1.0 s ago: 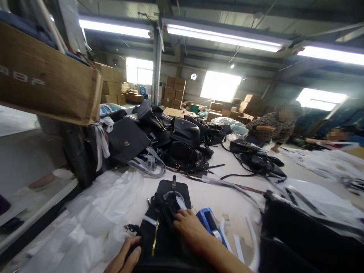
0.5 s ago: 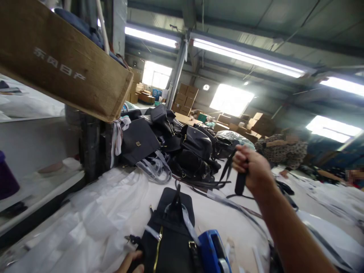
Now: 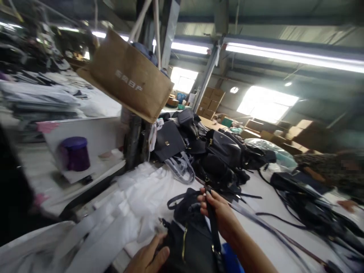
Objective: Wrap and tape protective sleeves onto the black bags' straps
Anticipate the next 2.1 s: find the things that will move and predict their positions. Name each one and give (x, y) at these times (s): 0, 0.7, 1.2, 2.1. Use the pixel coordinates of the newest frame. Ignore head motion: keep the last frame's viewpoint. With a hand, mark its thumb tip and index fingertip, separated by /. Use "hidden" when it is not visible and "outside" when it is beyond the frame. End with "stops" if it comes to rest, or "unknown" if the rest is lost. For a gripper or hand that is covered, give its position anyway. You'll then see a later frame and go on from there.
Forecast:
black backpack with gold zipper and straps: (191, 239) (182, 249) (189, 227) (189, 227)
translucent white strap sleeve: hidden (86, 239) (125, 233) (136, 235)
right hand: (207, 191)/(205, 188) (189, 208)/(189, 211) (143, 214)/(143, 214) (141, 216)/(143, 207)

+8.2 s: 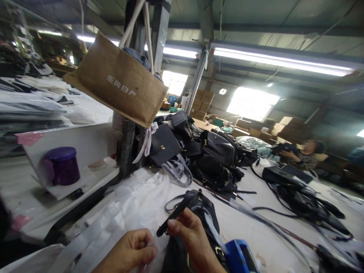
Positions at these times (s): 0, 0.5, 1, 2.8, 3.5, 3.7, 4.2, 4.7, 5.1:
black backpack with gold zipper and straps: (196, 231) (196, 232) (198, 232) (201, 249) (192, 236) (191, 225) (190, 235) (197, 246) (199, 246)
translucent white strap sleeve: hidden hidden hidden hidden hidden hidden (127, 239) outside outside
right hand: (170, 223)/(171, 221) (170, 222)/(172, 221) (170, 229)/(171, 223) (188, 227)/(185, 222) (213, 212)/(206, 209) (181, 235)/(178, 235) (183, 237)/(180, 234) (161, 237)/(157, 238) (160, 237)/(159, 238)

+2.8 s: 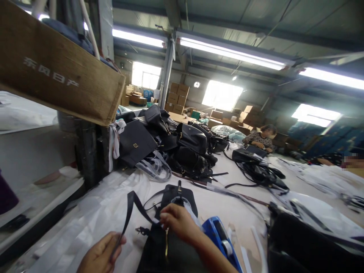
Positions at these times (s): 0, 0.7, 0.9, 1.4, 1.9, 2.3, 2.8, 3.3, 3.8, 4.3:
black backpack with gold zipper and straps: (173, 239) (167, 228) (162, 219) (162, 228) (164, 237) (168, 235) (170, 236) (174, 236) (176, 234) (175, 231)
translucent white strap sleeve: hidden hidden hidden (91, 256) outside outside outside (99, 262) (121, 272) (132, 250)
right hand: (162, 221)/(159, 217) (180, 202)/(177, 200) (149, 234)/(149, 233) (153, 234)/(153, 232) (122, 245)/(123, 245) (124, 244)/(127, 244) (167, 229)/(170, 231) (146, 243)/(149, 229) (144, 248)/(137, 247) (142, 232)/(149, 240)

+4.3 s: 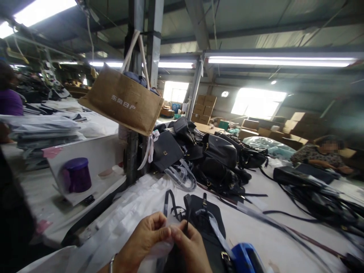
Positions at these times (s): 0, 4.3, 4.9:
black backpack with gold zipper and straps: (202, 237) (195, 219) (190, 215)
translucent white strap sleeve: (165, 241) (155, 232) (162, 223)
left hand: (172, 230)/(166, 230) (157, 218)/(153, 230) (165, 213)/(163, 219)
right hand: (174, 227)/(178, 238) (163, 201)/(171, 201) (167, 205)/(174, 215)

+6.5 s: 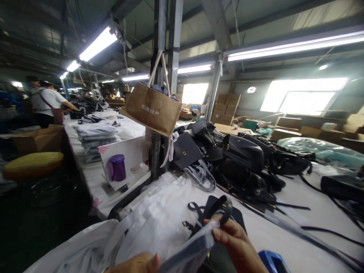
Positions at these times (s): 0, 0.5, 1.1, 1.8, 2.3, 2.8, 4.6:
black backpack with gold zipper and straps: (219, 239) (229, 258) (227, 265) (224, 253) (225, 249) (225, 251) (226, 248)
translucent white strap sleeve: (188, 252) (197, 260) outside (167, 260) (173, 253) (148, 263) (160, 241)
right hand: (213, 234)/(210, 231) (227, 225)/(221, 223) (197, 255)/(196, 253) (185, 228)/(181, 235) (182, 249)/(177, 249) (194, 262)/(189, 260) (198, 238)/(194, 237)

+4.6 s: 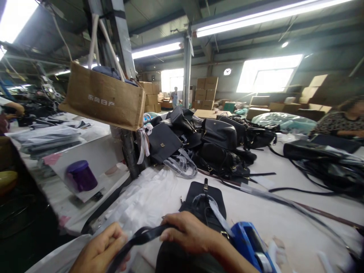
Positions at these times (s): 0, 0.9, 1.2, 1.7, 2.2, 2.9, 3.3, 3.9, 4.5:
black backpack with gold zipper and straps: (196, 239) (204, 231) (209, 233) (216, 218) (214, 225) (210, 231) (207, 231) (205, 225) (206, 238)
translucent white strap sleeve: (119, 256) (154, 241) (162, 242) (185, 218) (185, 227) (186, 237) (175, 233) (173, 230) (161, 265)
left hand: (131, 229)/(122, 244) (163, 211)/(158, 224) (171, 210)/(168, 223) (188, 197)/(186, 209) (190, 207)/(184, 214) (191, 206)/(189, 219) (184, 204)/(180, 216) (183, 202)/(180, 211) (197, 193)/(195, 196)
right hand: (165, 239)/(165, 235) (179, 206)/(179, 209) (185, 217)/(183, 213) (197, 196)/(199, 195) (191, 205)/(196, 202) (198, 218)/(193, 211) (198, 207)/(198, 207) (191, 208)/(192, 207) (199, 195)/(197, 199)

